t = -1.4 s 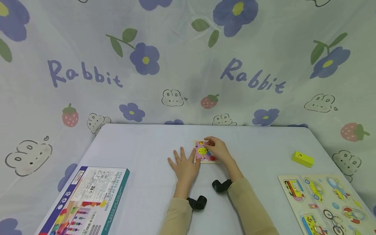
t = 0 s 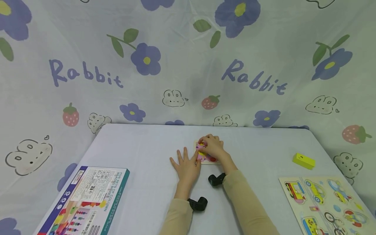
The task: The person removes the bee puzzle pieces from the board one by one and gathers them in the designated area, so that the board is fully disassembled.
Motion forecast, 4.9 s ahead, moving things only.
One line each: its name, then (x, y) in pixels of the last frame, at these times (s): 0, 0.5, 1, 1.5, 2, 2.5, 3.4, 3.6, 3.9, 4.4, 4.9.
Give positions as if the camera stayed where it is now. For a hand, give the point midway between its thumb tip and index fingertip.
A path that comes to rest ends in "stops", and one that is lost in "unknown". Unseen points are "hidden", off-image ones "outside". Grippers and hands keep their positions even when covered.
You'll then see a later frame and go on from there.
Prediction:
pink corner puzzle piece with orange pattern: (200, 145) (200, 144) (201, 143) (201, 142) (205, 140) (220, 141) (228, 144) stops
right hand: (195, 147) (195, 147) (195, 147) (194, 146) (202, 139) (218, 140) (226, 144) (227, 144) (228, 144) (228, 144) (218, 142)

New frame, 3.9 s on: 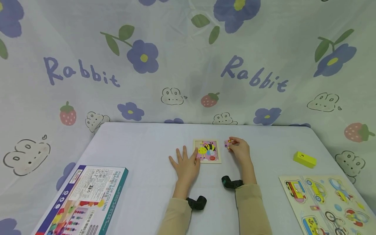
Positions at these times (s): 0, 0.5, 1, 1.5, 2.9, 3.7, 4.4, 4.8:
right hand: (227, 143) (228, 143) (217, 140) (205, 142) (198, 146) (202, 144) (203, 141) (205, 139)

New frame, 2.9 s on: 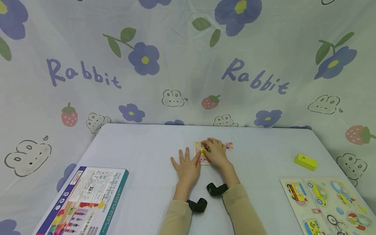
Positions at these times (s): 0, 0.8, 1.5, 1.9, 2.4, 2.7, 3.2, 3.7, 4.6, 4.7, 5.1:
pink edge puzzle piece with bee antennae: (207, 146) (206, 146) (207, 144) (208, 143) (218, 140) (231, 140) (240, 143) (239, 145) stops
right hand: (199, 148) (203, 146) (204, 143) (206, 141) (220, 139) (233, 139) (241, 142) (241, 144) (242, 144) (242, 144) (235, 140)

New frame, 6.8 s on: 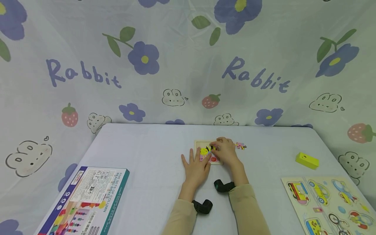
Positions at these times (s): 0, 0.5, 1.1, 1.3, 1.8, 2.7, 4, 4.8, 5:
pink corner puzzle piece with bee stripes: (214, 146) (214, 146) (214, 145) (215, 145) (215, 141) (221, 140) (241, 140) (245, 143) (245, 144)
right hand: (208, 148) (208, 149) (210, 147) (210, 146) (211, 143) (218, 139) (241, 138) (246, 142) (246, 142)

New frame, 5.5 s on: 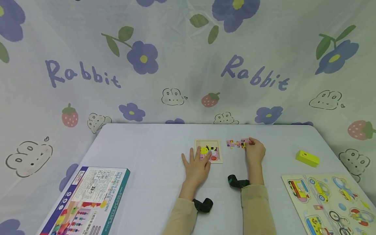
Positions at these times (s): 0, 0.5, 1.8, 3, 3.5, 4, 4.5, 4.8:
right hand: (247, 141) (247, 141) (217, 137) (199, 148) (198, 152) (199, 151) (199, 150) (201, 147)

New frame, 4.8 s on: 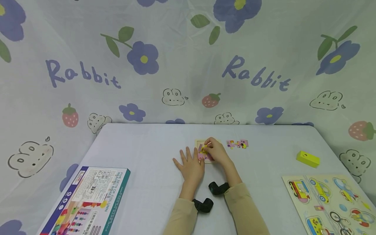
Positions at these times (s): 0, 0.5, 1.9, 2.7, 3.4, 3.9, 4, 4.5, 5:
pink and yellow bee face puzzle piece: (203, 148) (212, 144) (232, 151) (233, 153) hidden hidden hidden (234, 153) (234, 153)
right hand: (201, 148) (209, 144) (231, 150) (231, 147) (217, 146) (207, 150) (206, 150) (203, 152) (203, 152)

